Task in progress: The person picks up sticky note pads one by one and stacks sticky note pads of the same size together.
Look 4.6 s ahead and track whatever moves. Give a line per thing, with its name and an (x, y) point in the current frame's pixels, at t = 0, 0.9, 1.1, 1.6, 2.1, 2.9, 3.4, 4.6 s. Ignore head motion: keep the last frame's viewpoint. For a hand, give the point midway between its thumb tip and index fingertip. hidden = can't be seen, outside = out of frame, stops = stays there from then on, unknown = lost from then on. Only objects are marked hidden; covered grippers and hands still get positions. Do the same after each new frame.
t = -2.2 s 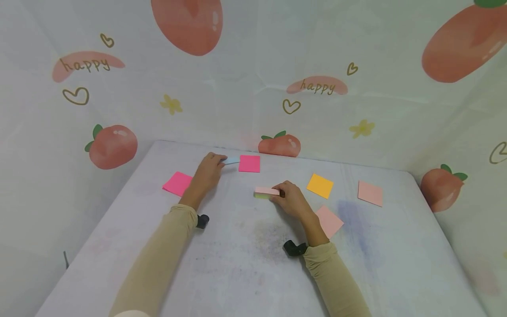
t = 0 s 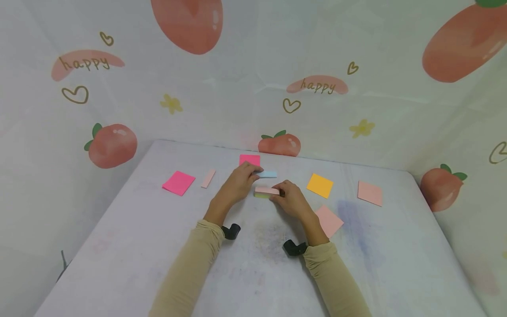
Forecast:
narrow light blue sticky note pad: (266, 174) (268, 180) (268, 181) (268, 181) (269, 183) (268, 182) (268, 180) (267, 188)
left hand: (258, 174) (260, 180) (260, 181) (259, 181) (261, 183) (258, 183) (257, 181) (256, 189)
right hand: (269, 195) (268, 195) (268, 196) (273, 188) (270, 186) (270, 186) (270, 183) (270, 192)

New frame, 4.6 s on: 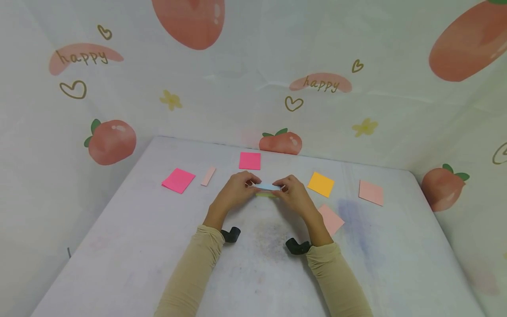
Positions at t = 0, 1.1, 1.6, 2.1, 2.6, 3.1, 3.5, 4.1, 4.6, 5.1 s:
left hand: (257, 187) (257, 190) (258, 189) (259, 176) (257, 168) (246, 163) unknown

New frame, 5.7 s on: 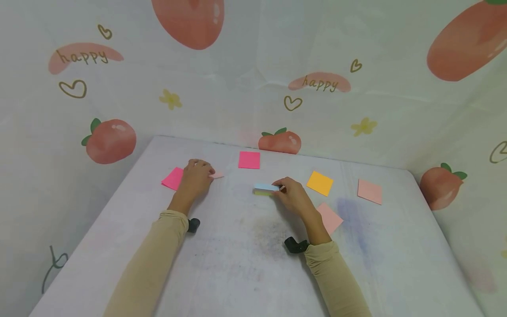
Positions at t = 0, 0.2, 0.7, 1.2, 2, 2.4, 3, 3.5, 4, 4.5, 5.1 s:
narrow pale pink sticky note pad: (213, 175) (214, 176) (218, 173) (229, 171) (248, 172) (255, 174) (262, 176) (265, 177) stops
left hand: (209, 176) (210, 176) (215, 174) (226, 171) (244, 173) (251, 176) (260, 176) stops

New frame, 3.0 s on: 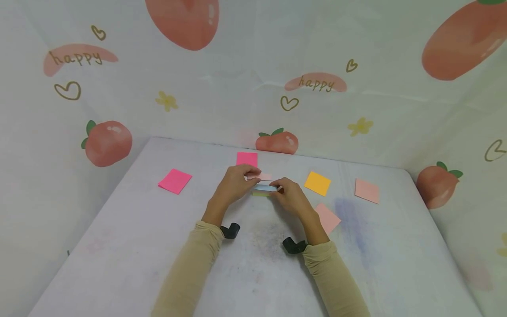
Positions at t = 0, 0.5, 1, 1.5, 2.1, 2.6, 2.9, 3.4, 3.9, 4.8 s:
narrow pale pink sticky note pad: (259, 177) (262, 178) (262, 179) (263, 181) (265, 181) (265, 180) (264, 180) (263, 178) (265, 178) (266, 185)
right hand: (267, 191) (268, 191) (270, 186) (266, 185) (268, 184) (266, 185) (266, 184) (266, 182) (267, 181) (268, 188)

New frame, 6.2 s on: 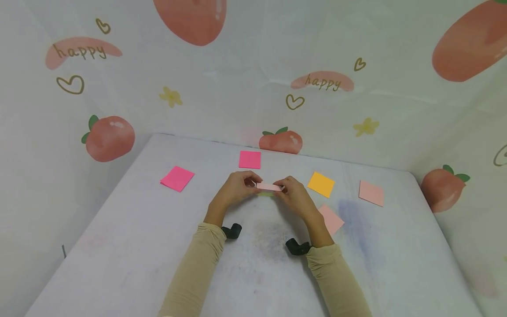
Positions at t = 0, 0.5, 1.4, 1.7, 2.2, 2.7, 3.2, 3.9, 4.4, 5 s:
left hand: (259, 188) (259, 187) (257, 178) (251, 170) (246, 160) (243, 157) (242, 158) (244, 159) (245, 159) (249, 157)
right hand: (271, 191) (271, 191) (272, 181) (269, 173) (266, 161) (266, 160) (257, 161) stops

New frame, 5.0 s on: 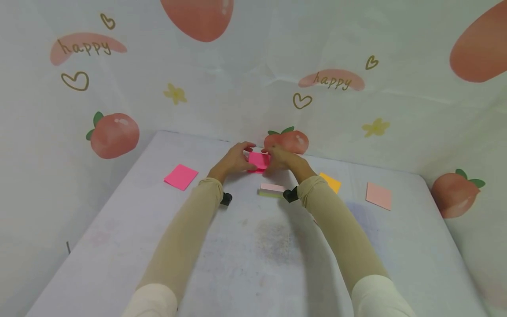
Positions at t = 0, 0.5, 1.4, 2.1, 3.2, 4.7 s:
square hot pink sticky note pad: (258, 162) (262, 162) (269, 156) (275, 160) (276, 169) (276, 170)
left hand: (254, 156) (258, 153) (263, 155) (267, 159) (267, 169) (266, 169)
right hand: (260, 163) (263, 164) (273, 162) (276, 164) (279, 175) (298, 168)

